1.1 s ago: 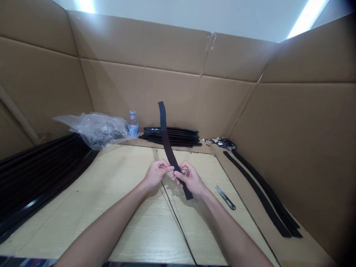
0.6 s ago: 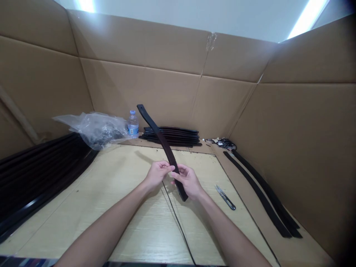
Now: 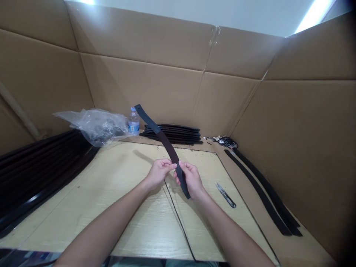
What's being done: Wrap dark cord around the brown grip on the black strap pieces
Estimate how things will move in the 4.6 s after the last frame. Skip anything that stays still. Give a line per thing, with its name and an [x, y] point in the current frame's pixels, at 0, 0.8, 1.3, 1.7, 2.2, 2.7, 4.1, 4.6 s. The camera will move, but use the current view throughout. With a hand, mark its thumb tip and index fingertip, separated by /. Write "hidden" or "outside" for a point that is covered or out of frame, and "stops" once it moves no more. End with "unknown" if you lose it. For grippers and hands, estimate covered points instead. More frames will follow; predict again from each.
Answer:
black strap with brown grip: [168, 146] [166, 146] [164, 144] [147, 144] [139, 142] [141, 143] [144, 149] [145, 151]
dark cord: [179, 219] [177, 215] [182, 229] [176, 238] [175, 246] [179, 250] [172, 241] [173, 242]
left hand: [178, 166]/[175, 172] [172, 158]/[166, 163] [174, 158]/[166, 164] [158, 162]/[149, 169] [152, 157]/[140, 167] [152, 157]/[140, 165] [153, 162]/[143, 169] [153, 164]/[144, 171]
right hand: [180, 161]/[178, 170] [202, 194]/[191, 196] outside/[212, 261] outside/[199, 257] outside/[201, 266] outside/[204, 266] outside [192, 262]/outside

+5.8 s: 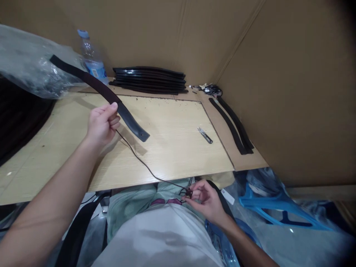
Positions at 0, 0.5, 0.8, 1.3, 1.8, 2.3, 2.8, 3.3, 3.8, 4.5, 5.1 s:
black strap with brown grip: [104, 91] [92, 62] [111, 68] [124, 92] [122, 95] [122, 97] [123, 98] [124, 98] stops
dark cord: [167, 182] [203, 137] [177, 123] [173, 131] [175, 134] [174, 134] [172, 134] [172, 134] [171, 130] [170, 132] [175, 143]
small tan rubber band: hidden hidden hidden hidden hidden hidden hidden hidden hidden [173, 127] [178, 117]
left hand: [120, 107]/[109, 117] [111, 77]/[99, 89] [128, 87]/[118, 96] [133, 104]/[126, 111] [132, 106]/[127, 112] [133, 107]/[127, 113] [133, 107]/[126, 113] [132, 108]/[127, 114] stops
right hand: [188, 200]/[194, 191] [212, 133]/[217, 126] [179, 116]/[179, 115] [174, 130]/[172, 129] [177, 125]/[177, 126] [177, 125]/[178, 127] [179, 122]/[181, 127] [179, 120]/[180, 123] [176, 128]/[175, 115] [172, 131]/[172, 124] [183, 116]/[182, 111]

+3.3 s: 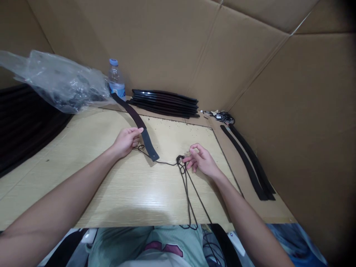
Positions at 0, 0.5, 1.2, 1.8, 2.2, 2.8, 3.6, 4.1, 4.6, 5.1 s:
dark cord: [181, 164] [181, 159] [180, 161] [183, 175] [177, 197] [172, 202] [183, 184] [180, 172] [173, 178] [170, 213]
small tan rubber band: hidden hidden [182, 154] [189, 145] stops
right hand: [190, 150]/[190, 152] [186, 157]/[186, 143] [181, 160]/[182, 151] [195, 145]/[195, 139] [179, 195]/[179, 193] [172, 197]/[174, 191] [182, 159]/[179, 159] [182, 159]/[177, 138] [176, 170]/[171, 153] [177, 231]/[181, 213]

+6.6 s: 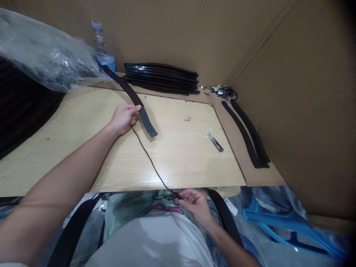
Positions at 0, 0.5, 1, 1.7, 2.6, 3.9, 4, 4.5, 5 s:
dark cord: [169, 191] [170, 191] [170, 191] [171, 191] [171, 191] [170, 190] [167, 190] [169, 200] [172, 200]
right hand: [179, 202]/[181, 195] [180, 200]/[185, 199] [180, 200]/[180, 201] [183, 195]/[184, 196] [182, 196]/[181, 194] [174, 193]/[176, 183] [175, 191]/[174, 189] [178, 204]/[178, 198] [185, 201]/[181, 199]

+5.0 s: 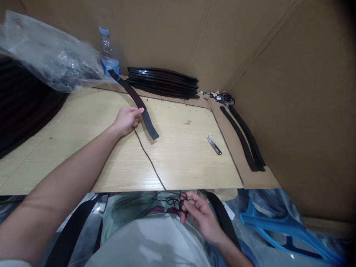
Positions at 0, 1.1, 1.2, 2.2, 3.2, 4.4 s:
dark cord: [172, 200] [181, 201] [181, 200] [175, 201] [169, 202] [169, 202]
right hand: [185, 202]/[181, 200] [188, 218]/[184, 195] [187, 218]/[184, 197] [181, 219]/[173, 209] [181, 223]/[175, 217] [181, 220]/[180, 222]

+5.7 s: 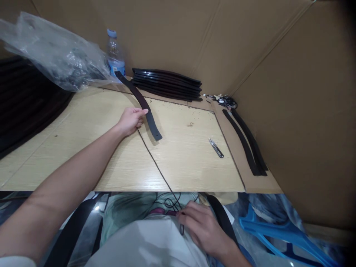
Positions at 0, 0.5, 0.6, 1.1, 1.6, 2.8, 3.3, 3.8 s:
right hand: [186, 219]/[175, 220] [176, 222]/[179, 226] [177, 223]/[176, 225] [174, 227]/[169, 225] [175, 227]/[175, 223] [177, 224]/[169, 221] [179, 217]/[174, 219] [180, 218]/[182, 222]

